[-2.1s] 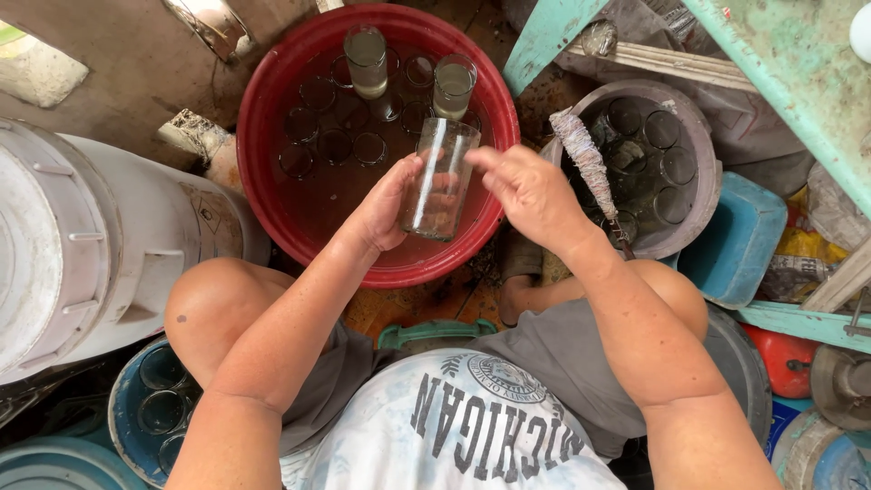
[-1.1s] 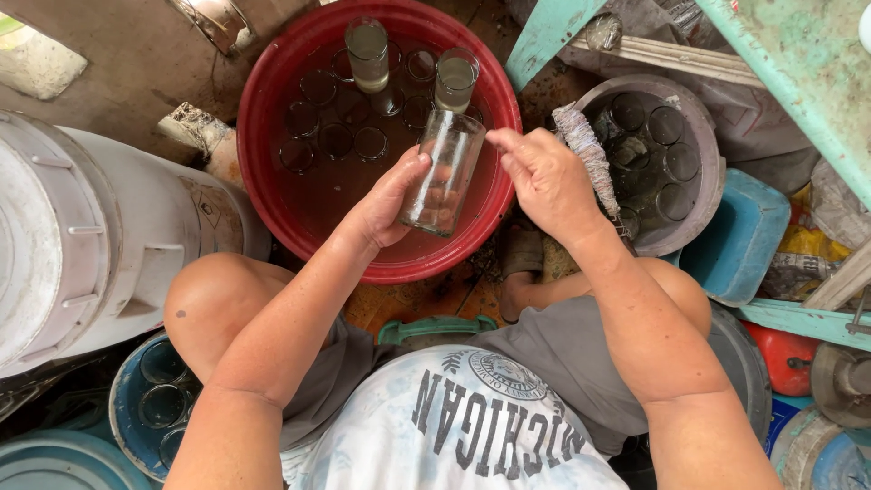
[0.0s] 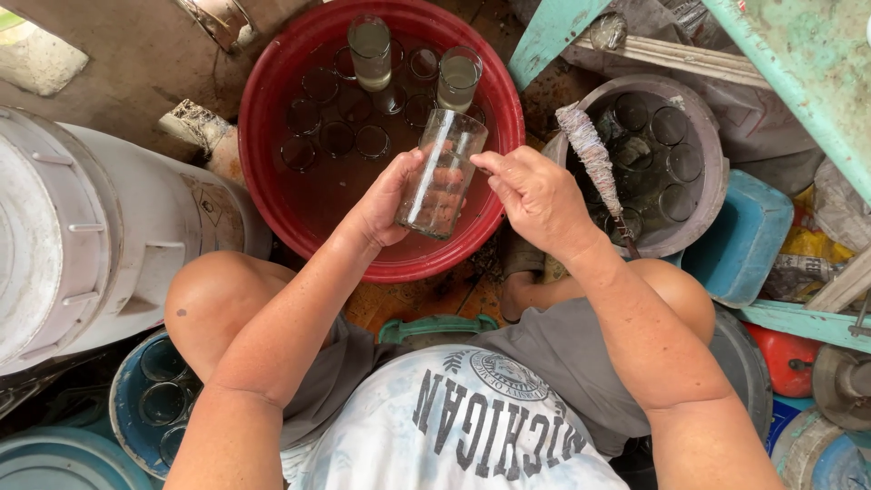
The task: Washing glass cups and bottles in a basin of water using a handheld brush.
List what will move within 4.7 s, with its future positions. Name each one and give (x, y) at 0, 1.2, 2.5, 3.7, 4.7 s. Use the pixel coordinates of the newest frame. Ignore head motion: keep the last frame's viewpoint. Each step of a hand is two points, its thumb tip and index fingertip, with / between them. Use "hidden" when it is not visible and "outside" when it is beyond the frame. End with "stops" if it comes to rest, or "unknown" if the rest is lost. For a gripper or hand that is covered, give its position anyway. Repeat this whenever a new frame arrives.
right hand: (493, 176)/(478, 161) (487, 185)/(465, 171) (482, 192)/(463, 182) (483, 195)/(457, 185) (501, 164)/(486, 147)

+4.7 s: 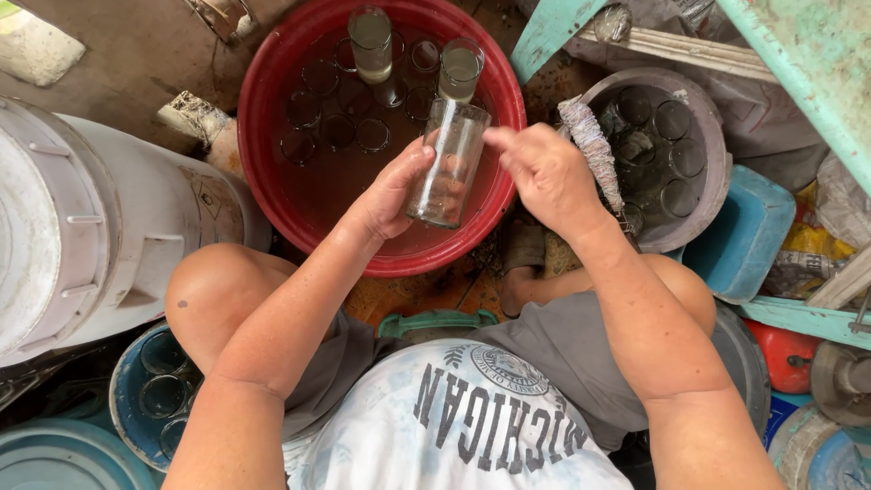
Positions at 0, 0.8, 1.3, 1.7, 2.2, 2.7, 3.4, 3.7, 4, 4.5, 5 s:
left hand: (435, 152)/(445, 129) (427, 150)/(443, 127) (422, 146)/(442, 125) (424, 147)/(437, 123) (423, 140)/(429, 118) (428, 146)/(438, 128) (430, 151)/(442, 134) stops
right hand: (504, 157)/(488, 140) (487, 185)/(462, 175) (509, 154)/(492, 134) (487, 185)/(458, 176) (490, 177)/(473, 162) (493, 170)/(473, 157) (510, 152)/(493, 132) (507, 157)/(491, 139) (497, 173)/(473, 159) (504, 160)/(488, 139) (484, 183)/(462, 171)

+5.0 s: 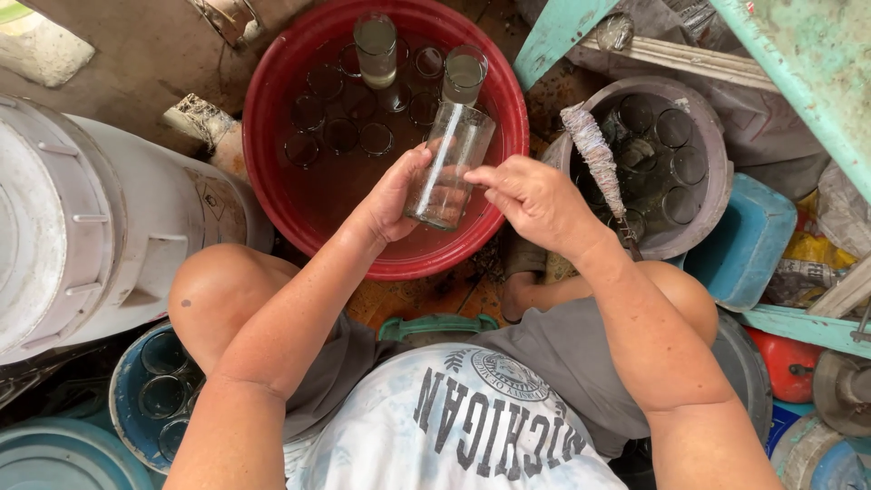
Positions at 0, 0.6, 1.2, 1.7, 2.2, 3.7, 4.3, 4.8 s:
clear drinking glass: (449, 166) (450, 166) (452, 169) (452, 170) (440, 150) (446, 163) stops
small thin scraper blade: (463, 180) (473, 159) (492, 144) (499, 142) hidden hidden hidden hidden
left hand: (433, 151)/(451, 136) (437, 157)/(448, 140) (440, 160)/(449, 140) (440, 161)/(449, 143) (423, 139)/(436, 126) (428, 149)/(450, 130) (430, 151)/(451, 130) (427, 151)/(441, 131)
right hand: (487, 188)/(466, 175) (498, 169)/(480, 156) (509, 161)/(493, 142) (515, 158)/(499, 138) (487, 184)/(470, 173) (503, 164)/(486, 145) (518, 151)/(503, 132) (487, 181)/(472, 175)

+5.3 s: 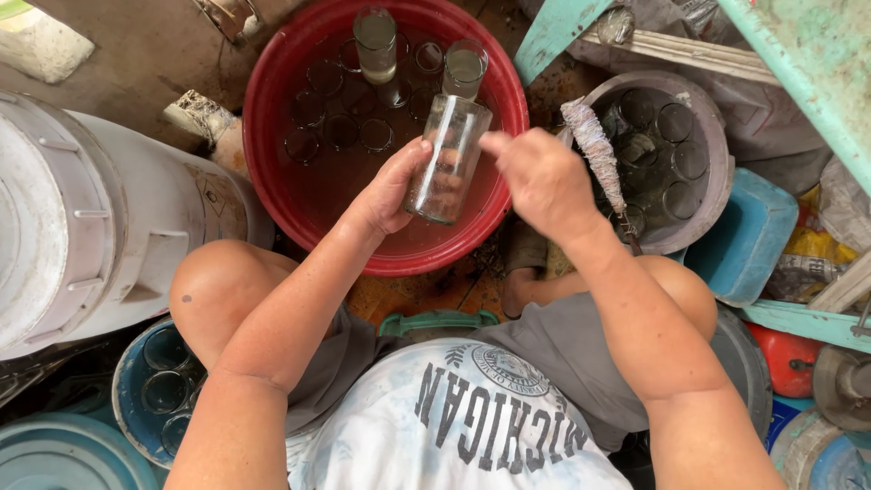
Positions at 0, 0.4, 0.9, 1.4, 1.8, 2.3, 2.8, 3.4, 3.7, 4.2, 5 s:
right hand: (498, 159)/(490, 154) (509, 150)/(495, 133) (471, 200)/(456, 200) (503, 159)/(487, 139) (507, 155)/(491, 137) (470, 197)/(449, 194) (510, 142)/(498, 127) (483, 172)/(475, 166) (473, 192)/(453, 186) (510, 151)/(498, 130) (498, 163)/(482, 145)

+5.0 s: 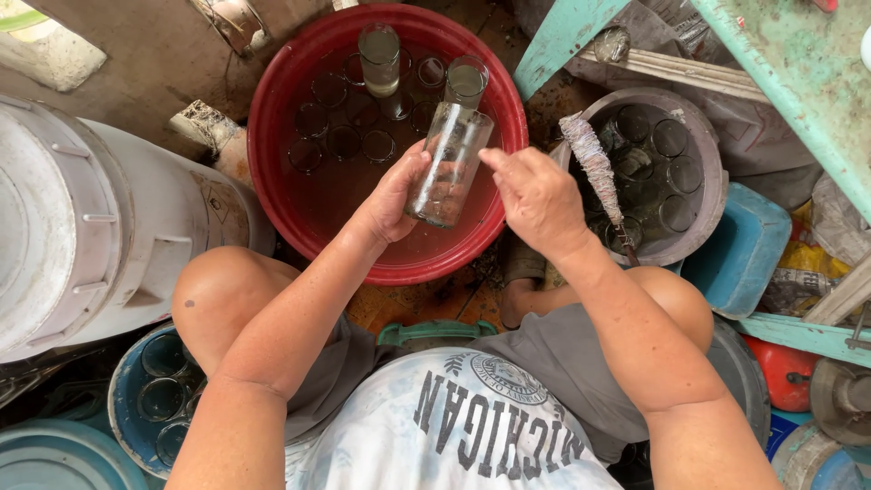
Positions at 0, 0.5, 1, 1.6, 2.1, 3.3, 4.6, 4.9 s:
right hand: (500, 173)/(484, 157) (508, 165)/(494, 146) (494, 180)/(475, 164) (507, 164)/(493, 144) (506, 167)/(491, 147) (508, 168)/(492, 150) (476, 206)/(451, 196) (481, 197)/(459, 188)

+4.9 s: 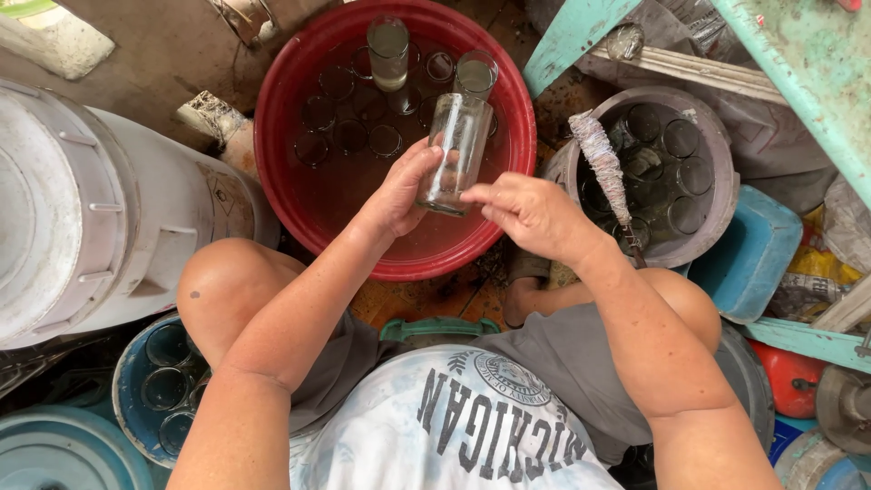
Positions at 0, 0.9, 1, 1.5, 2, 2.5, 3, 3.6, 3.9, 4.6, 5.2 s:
small thin scraper blade: hidden hidden (490, 152) hidden hidden hidden hidden hidden hidden (481, 174) (477, 184)
left hand: (438, 152)/(444, 138) (425, 141)/(448, 132) (422, 138)/(451, 132) (430, 144)/(442, 128) (431, 146)/(434, 124) (437, 150)/(445, 128) (440, 152)/(452, 139) (444, 159)/(453, 137) (443, 158)/(451, 137) (441, 157)/(451, 141) (434, 149)/(450, 136)
right hand: (489, 195)/(466, 185) (488, 196)/(465, 185) (504, 169)/(491, 147) (483, 191)/(464, 181) (477, 204)/(460, 192) (514, 156)/(502, 132) (506, 166)/(494, 147) (521, 156)/(508, 133) (516, 162)/(501, 142) (498, 180)/(483, 167) (493, 191)/(476, 178)

